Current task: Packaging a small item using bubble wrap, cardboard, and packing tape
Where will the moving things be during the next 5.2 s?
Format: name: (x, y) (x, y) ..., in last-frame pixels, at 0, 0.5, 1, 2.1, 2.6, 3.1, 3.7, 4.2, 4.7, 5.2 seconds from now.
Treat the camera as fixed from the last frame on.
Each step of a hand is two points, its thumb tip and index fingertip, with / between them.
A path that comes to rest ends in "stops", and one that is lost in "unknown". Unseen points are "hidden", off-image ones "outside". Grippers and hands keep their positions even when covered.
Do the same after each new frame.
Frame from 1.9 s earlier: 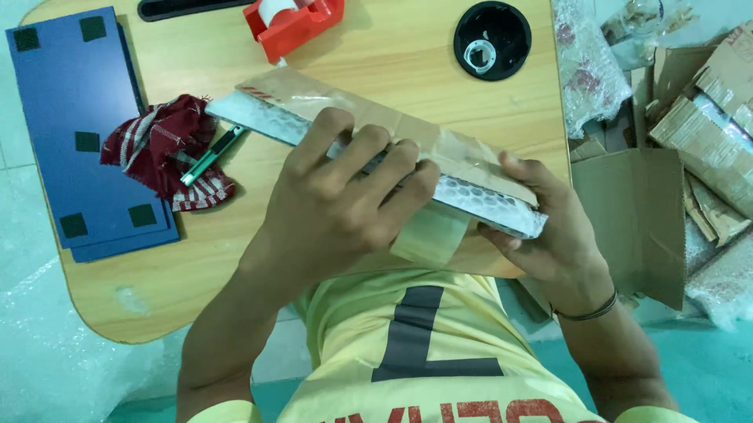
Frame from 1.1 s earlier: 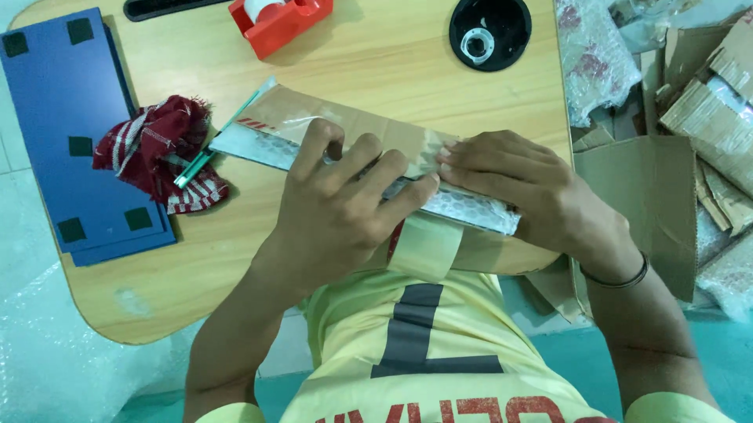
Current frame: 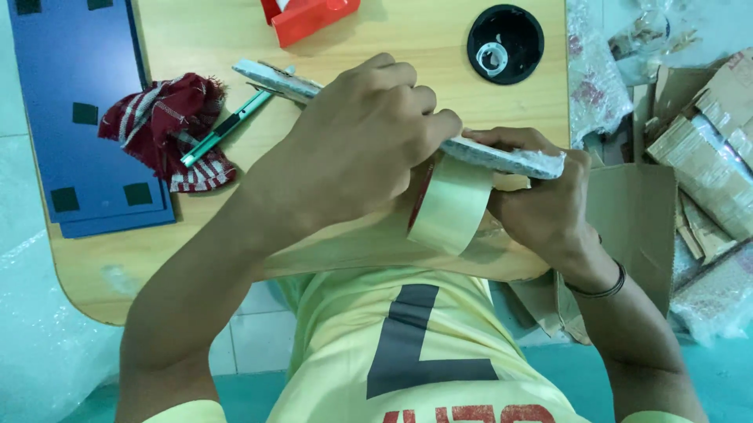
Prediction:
flat cardboard and bubble wrap package: (398, 125) (411, 100) (410, 89) (416, 88) (416, 88) (415, 93) (412, 90) (410, 97) stops
roll of clear packing tape: (451, 206) (470, 187) (476, 177) (467, 180) (463, 185) (473, 199) (458, 192) (457, 196) (468, 188) (473, 192)
left hand: (415, 135)/(428, 132) (413, 93)/(459, 78) (409, 79)/(449, 74) (500, 82)/(463, 77) (502, 90)/(474, 81) (495, 94)/(474, 90) (502, 82)/(470, 76) (522, 111)/(466, 88) (514, 111)/(469, 71) (500, 111)/(480, 75)
right hand: (470, 180)/(483, 132) (486, 164)/(559, 86) (474, 165)/(536, 119) (486, 156)/(539, 129) (473, 189)/(556, 166) (479, 208)/(537, 177) (480, 235)/(491, 194) (420, 246)/(425, 219) (430, 241)/(449, 208) (440, 243)/(455, 208)

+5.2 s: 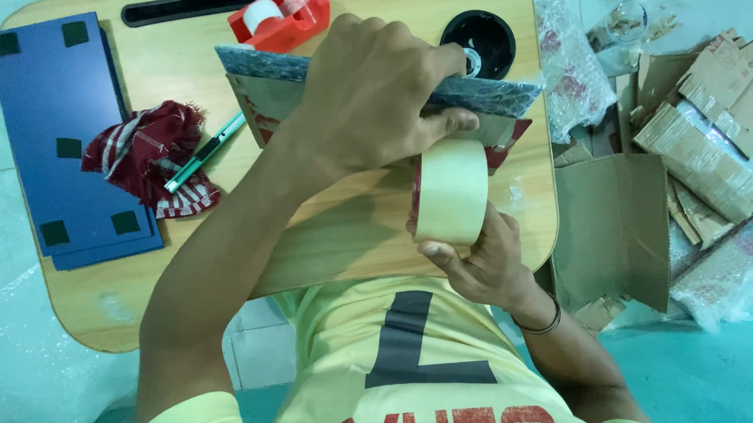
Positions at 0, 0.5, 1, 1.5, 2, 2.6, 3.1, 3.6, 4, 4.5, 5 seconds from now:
roll of clear packing tape: (451, 192) (443, 194) (435, 204) (431, 213) stops
green utility knife: (208, 149) (208, 149) (208, 149) (208, 149) (208, 149) (208, 149) (189, 138) (323, 167) (389, 148) (324, 142) (345, 118)
left hand: (470, 110)/(446, 78) (472, 122)/(443, 78) (466, 135)/(439, 82) (444, 130)/(426, 86) (436, 121)/(439, 79) (159, 93)/(130, 72) (186, 143)/(175, 127) (267, 166)/(303, 132) (370, 157)/(405, 125) (286, 143)/(340, 123) (368, 122)/(332, 104)
right hand: (422, 245)/(436, 209) (411, 248)/(433, 208) (404, 256)/(418, 207) (515, 195)/(533, 169) (456, 172)/(530, 69) (447, 165)/(468, 124) (437, 167)/(457, 131) (436, 168)/(456, 128) (440, 169)/(453, 130) (436, 173)/(448, 120) (437, 174)/(449, 132)

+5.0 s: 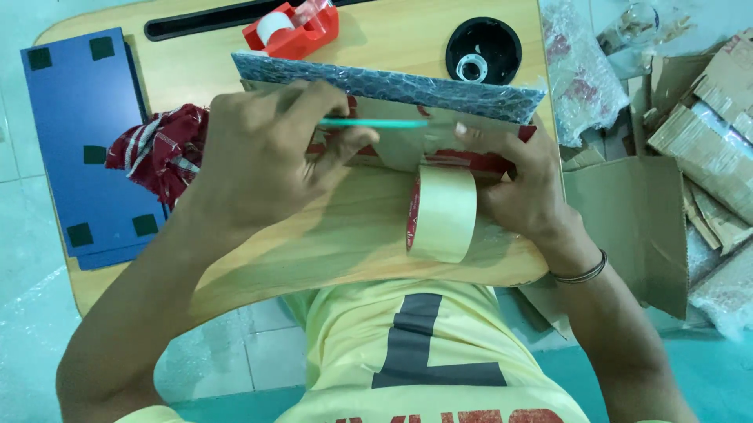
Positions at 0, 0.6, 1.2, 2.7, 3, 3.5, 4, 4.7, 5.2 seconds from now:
flat cardboard and bubble wrap package: (392, 114) (391, 121) (393, 118) (396, 115) (390, 119) (390, 123) (390, 119) (410, 136) (384, 172)
roll of clear packing tape: (441, 214) (441, 214) (441, 214) (441, 214) (441, 214) (441, 214) (423, 237) (293, 205) (160, 236)
green utility knife: (353, 122) (417, 63) (433, 60) (162, 84) (188, 94) stops
left hand: (376, 126)/(342, 110) (452, 128)/(398, 24) (424, 141)/(416, 34) (157, 98)/(147, 70) (190, 101)/(179, 82) (386, 300)/(360, 235) (401, 304)/(384, 275) (301, 286)/(302, 237) (222, 325)/(187, 294)
right hand: (446, 177)/(456, 135) (463, 175)/(476, 172) (463, 172)/(477, 162) (453, 183)/(467, 180) (447, 195)/(463, 184) (455, 192)/(463, 186) (500, 207)/(512, 123) (496, 149)/(533, 111) (463, 218)/(460, 198)

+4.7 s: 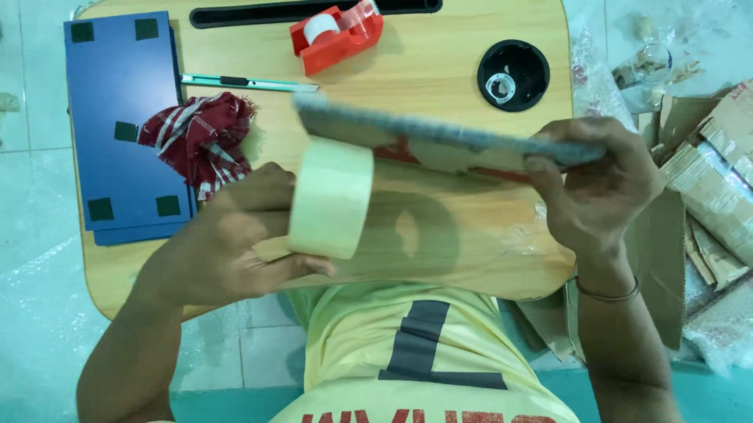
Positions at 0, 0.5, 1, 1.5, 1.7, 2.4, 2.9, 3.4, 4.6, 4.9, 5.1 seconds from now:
flat cardboard and bubble wrap package: (447, 143) (411, 175) (409, 173) stops
roll of clear packing tape: (331, 199) (199, 216) (239, 192) (262, 190) (262, 189) (258, 187) (260, 183) (257, 185) (264, 184) (258, 180) (256, 176)
left hand: (329, 280)/(335, 231) (246, 312)/(214, 278) (281, 268)/(262, 230) (287, 257)/(279, 220) (288, 256)/(277, 221) (284, 254)/(275, 216) (285, 250)/(277, 214) (282, 252)/(274, 211) (289, 250)/(279, 214) (284, 245)/(275, 213) (285, 235)/(271, 209)
right hand: (530, 165)/(575, 132) (485, 229)/(485, 209) (471, 194)/(478, 173) (476, 167)/(482, 139) (478, 159)/(480, 120) (464, 176)/(484, 117) (455, 203)/(484, 130) (457, 191)/(478, 128) (456, 189)/(468, 141) (454, 198)/(467, 140) (447, 204)/(469, 144)

